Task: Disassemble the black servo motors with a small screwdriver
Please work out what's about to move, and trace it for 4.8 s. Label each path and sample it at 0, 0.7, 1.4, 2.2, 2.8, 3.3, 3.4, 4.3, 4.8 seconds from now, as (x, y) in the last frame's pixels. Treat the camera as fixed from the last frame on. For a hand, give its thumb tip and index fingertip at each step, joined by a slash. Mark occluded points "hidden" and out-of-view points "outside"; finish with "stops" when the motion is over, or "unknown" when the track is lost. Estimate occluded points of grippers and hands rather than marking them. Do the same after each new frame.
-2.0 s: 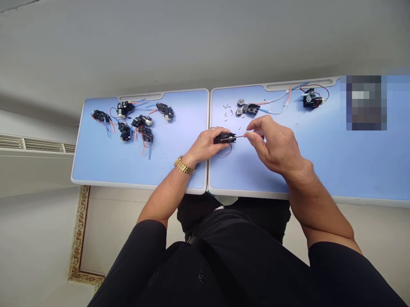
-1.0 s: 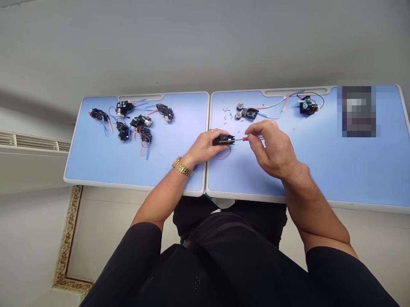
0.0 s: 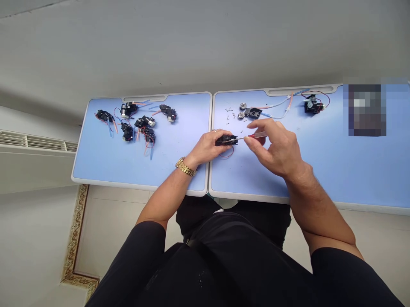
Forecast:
small screwdriver: (252, 136) (253, 136) (258, 130) (234, 145) (251, 128) (250, 124) (247, 133) (246, 138) (274, 121)
black servo gear cover: (231, 139) (232, 138) (231, 139) (232, 140) (233, 141) (233, 140) (232, 139) (231, 137) (258, 118)
right hand: (248, 139)/(248, 133) (252, 140)/(246, 132) (256, 132)/(253, 132) (230, 146)/(229, 148) (246, 129)/(245, 131) (246, 127)/(239, 126) (241, 135)/(236, 134) (237, 142)/(236, 138) (259, 125)/(259, 122)

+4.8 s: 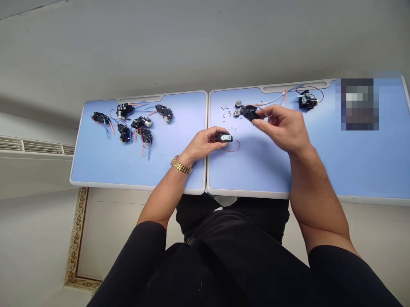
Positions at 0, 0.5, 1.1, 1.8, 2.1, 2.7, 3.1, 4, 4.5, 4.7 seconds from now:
small screwdriver: (269, 118) (270, 119) (265, 118) (265, 119) (265, 117) (274, 110) (261, 123) (259, 117) stops
black servo gear cover: (252, 115) (259, 123) (255, 119) stops
right hand: (254, 122)/(254, 119) (259, 128)/(264, 124) (259, 120)/(262, 131) (258, 124)/(258, 126) (261, 119)/(257, 124) (266, 114)/(266, 117) (254, 126)/(255, 122) (256, 124)/(255, 117) stops

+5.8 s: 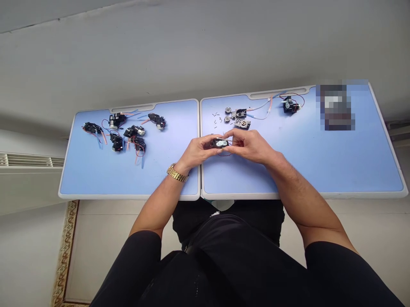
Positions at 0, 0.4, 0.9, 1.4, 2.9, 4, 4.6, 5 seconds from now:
small screwdriver: (233, 142) (233, 141) (240, 134) (261, 134) (286, 131) (246, 120) (249, 118) (275, 105)
black servo motor with thin wires: (220, 143) (221, 142) (225, 138) (245, 143) (292, 119) stops
left hand: (224, 153)/(225, 139) (223, 153)/(224, 134) (220, 146)/(219, 142) (217, 145)/(220, 139) (218, 144)/(221, 140) (220, 149)/(224, 146) stops
right hand: (224, 150)/(223, 142) (226, 146)/(224, 143) (233, 138)/(233, 140) (252, 140)/(254, 143) (283, 134)/(281, 131) (241, 123)/(243, 109) (245, 120)/(244, 111) (267, 105)/(265, 114)

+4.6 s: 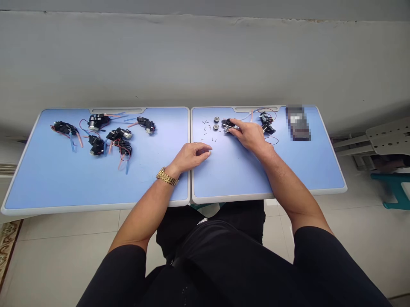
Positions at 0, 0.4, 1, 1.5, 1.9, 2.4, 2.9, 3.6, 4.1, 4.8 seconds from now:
small screwdriver: (234, 128) (256, 118) (253, 120) (257, 117) (259, 115) (258, 115) (251, 117) (244, 123) stops
black servo motor with orange and blue leads: (147, 125) (147, 125) (147, 125) (147, 125) (147, 125) (147, 125) (147, 125) (149, 127) (163, 116) (203, 136)
left hand: (209, 153)/(212, 152) (210, 153)/(213, 152) (209, 152)/(213, 151) (219, 155)/(221, 145) (214, 150)/(215, 138) (221, 145)/(220, 132) (214, 148)/(212, 133) (157, 132)/(149, 118) (165, 129)/(161, 111) (208, 144)/(205, 130)
right hand: (231, 130)/(230, 122) (250, 117)/(248, 125) (248, 118)/(246, 128) (253, 114)/(247, 125) (256, 112)/(247, 124) (256, 111)/(247, 122) (247, 116)/(244, 125) (239, 123)/(240, 129) (240, 123)/(238, 129) (238, 124)/(237, 131)

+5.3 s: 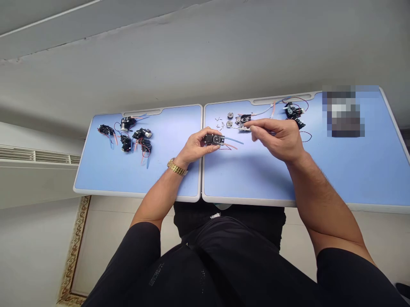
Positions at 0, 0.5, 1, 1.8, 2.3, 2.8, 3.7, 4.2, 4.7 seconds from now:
small screwdriver: (255, 128) (253, 137) (250, 135) (249, 137) (247, 139) (247, 141) stops
left hand: (222, 148)/(221, 138) (223, 148)/(222, 137) (224, 148)/(223, 138) (224, 149)/(223, 139) (223, 149)/(222, 139) (226, 153)/(226, 144) (225, 151)/(227, 146) (223, 150)/(226, 144) (223, 149)/(225, 143)
right hand: (251, 128)/(246, 130) (244, 136)/(250, 138) (245, 133)/(248, 138) (245, 137)/(246, 142) (244, 137)/(246, 140) (244, 141)/(246, 138) (242, 140)/(247, 140) (240, 144)/(243, 144) (242, 141)/(243, 142)

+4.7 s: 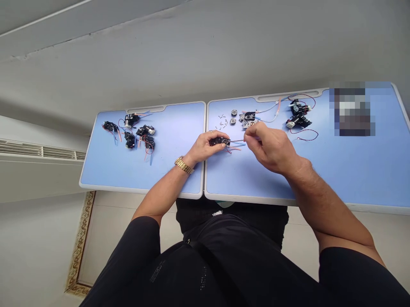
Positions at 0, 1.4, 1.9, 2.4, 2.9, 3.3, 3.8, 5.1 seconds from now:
right hand: (247, 139)/(247, 139) (247, 137)/(247, 132) (248, 135)/(248, 136) (249, 136)/(242, 132) stops

